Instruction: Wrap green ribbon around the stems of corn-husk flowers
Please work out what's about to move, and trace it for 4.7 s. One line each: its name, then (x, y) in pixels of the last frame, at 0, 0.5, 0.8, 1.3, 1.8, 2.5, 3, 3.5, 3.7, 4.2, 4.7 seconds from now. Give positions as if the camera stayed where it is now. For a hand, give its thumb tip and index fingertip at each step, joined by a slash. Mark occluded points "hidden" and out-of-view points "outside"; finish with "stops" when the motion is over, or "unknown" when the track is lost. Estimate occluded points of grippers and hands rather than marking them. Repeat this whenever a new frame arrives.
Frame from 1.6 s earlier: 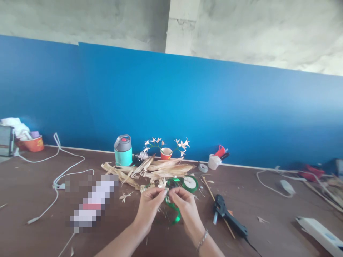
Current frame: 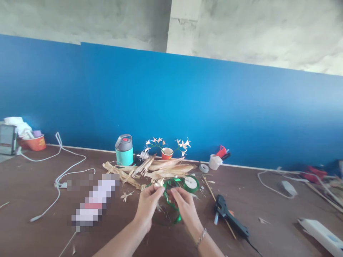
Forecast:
green satin ribbon: (172, 211) (172, 216) (172, 215) (169, 215) (168, 212) (171, 215) (171, 217) (171, 214) (171, 215) (173, 213) (171, 210)
left hand: (166, 188)/(164, 195) (171, 191)/(170, 201) (170, 192)/(169, 200) (168, 192)/(166, 198) (166, 192)/(164, 198) (166, 187)/(165, 194) (169, 189)/(167, 196) stops
right hand: (172, 189)/(168, 196) (171, 194)/(171, 199) (169, 194)/(170, 203) (169, 195)/(169, 200) (171, 196)/(170, 203) (169, 192)/(168, 202) (168, 198)/(169, 202) (170, 195)/(171, 202) (169, 195)/(171, 201) (170, 195)/(170, 198) (170, 196)/(169, 202)

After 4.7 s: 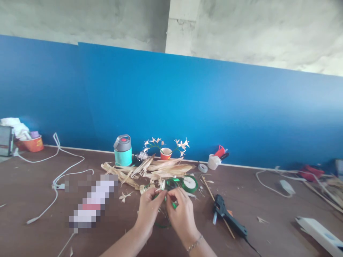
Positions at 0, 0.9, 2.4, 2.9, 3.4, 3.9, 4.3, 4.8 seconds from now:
left hand: (167, 191)/(166, 198) (169, 193)/(168, 200) (168, 189)/(166, 197) (167, 190)/(165, 195) (166, 190)/(165, 195) (167, 191)/(166, 197) (169, 193)/(168, 199) (169, 198)/(169, 201)
right hand: (169, 196)/(168, 202) (170, 196)/(174, 201) (167, 194)/(169, 201) (166, 194)/(168, 200) (167, 194)/(168, 200) (169, 192)/(167, 192) (171, 192)/(169, 196) (171, 196)/(172, 200)

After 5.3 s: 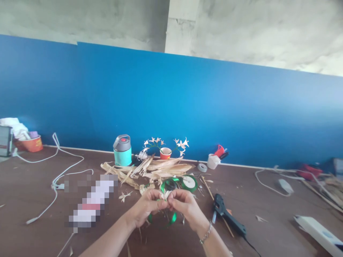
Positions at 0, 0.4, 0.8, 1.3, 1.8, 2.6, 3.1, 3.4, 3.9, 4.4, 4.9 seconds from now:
corn-husk flower on a thin stem: (166, 195) (165, 194) (165, 195) (164, 193) (165, 194) (163, 188) (165, 189) (166, 191) (168, 188) (169, 189) (171, 188)
green satin ribbon: (172, 216) (172, 216) (172, 216) (171, 216) (172, 216) (171, 214) (170, 213) stops
left hand: (168, 204)/(168, 206) (167, 203)/(166, 206) (167, 203)/(164, 207) (167, 201)/(164, 205) (167, 202)/(163, 206) (167, 193)/(161, 199) (166, 194)/(166, 200) (163, 197)/(166, 202) (166, 196)/(168, 199) (166, 195)/(163, 202) (168, 198)/(168, 201)
right hand: (169, 200)/(171, 204) (170, 199)/(171, 203) (167, 200)/(170, 204) (168, 198)/(171, 202) (166, 200)/(169, 204) (170, 190)/(174, 202) (165, 195)/(164, 196) (165, 195)/(163, 198) (166, 193)/(166, 199) (167, 192)/(168, 199) (168, 191)/(171, 198)

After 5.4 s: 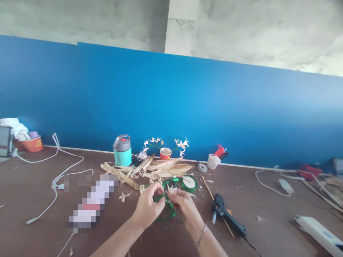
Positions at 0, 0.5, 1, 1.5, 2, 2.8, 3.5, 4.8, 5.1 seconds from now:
corn-husk flower on a thin stem: (173, 191) (172, 189) (171, 188) (169, 191) (171, 191) (173, 191) (174, 191) (175, 200) (175, 199)

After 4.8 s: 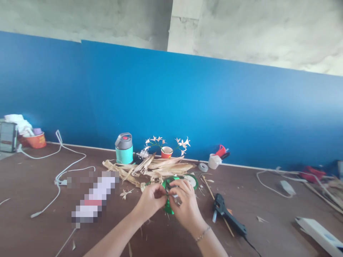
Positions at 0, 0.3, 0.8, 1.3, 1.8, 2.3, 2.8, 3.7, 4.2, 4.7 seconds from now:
corn-husk flower on a thin stem: (175, 198) (176, 198) (174, 201) (173, 207) (172, 201) (174, 199) (175, 199) (176, 198) (173, 200) (171, 204)
green satin ribbon: (168, 207) (169, 210) (168, 211) (168, 222) (165, 217) (166, 215) (169, 215) (170, 211) (167, 208) (167, 215)
left hand: (166, 198)/(165, 197) (167, 195)/(168, 194) (165, 198)/(169, 199) (166, 203)/(171, 206) (165, 199)/(167, 200) (168, 197)/(165, 196) (167, 195)/(164, 195) (169, 190)/(164, 195) (167, 193)/(167, 193) (169, 197)/(168, 200)
right hand: (174, 196)/(169, 197) (173, 195)/(170, 197) (170, 200)/(171, 202) (173, 206)/(173, 205) (171, 201)/(170, 200) (172, 197)/(170, 199) (172, 196)/(170, 199) (171, 193)/(169, 196) (171, 192)/(170, 196) (170, 197)/(170, 204)

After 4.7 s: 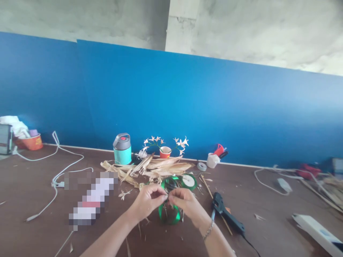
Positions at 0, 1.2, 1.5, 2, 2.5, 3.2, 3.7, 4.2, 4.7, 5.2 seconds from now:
corn-husk flower on a thin stem: (169, 203) (171, 204) (173, 214) (171, 213) (169, 210) (173, 219) (173, 217) (170, 212) (171, 213) (170, 210)
green satin ribbon: (166, 215) (164, 219) (166, 222) (166, 221) (164, 220) (164, 224) (164, 223) (164, 222) (164, 220) (163, 218)
left hand: (167, 197)/(167, 200) (167, 201)/(165, 203) (171, 207)/(167, 206) (170, 205)/(169, 203) (169, 199)/(165, 202) (168, 210)/(169, 211) (169, 207)/(170, 208) (167, 202)/(168, 205) (167, 206)/(168, 206) (166, 202)/(169, 203)
right hand: (169, 197)/(169, 204) (172, 204)/(169, 204) (174, 212)/(172, 213) (170, 211)/(171, 208) (167, 206)/(168, 206) (168, 216)/(171, 216) (169, 212)/(168, 216) (166, 209)/(168, 209) (168, 209)/(167, 212) (167, 205)/(168, 208)

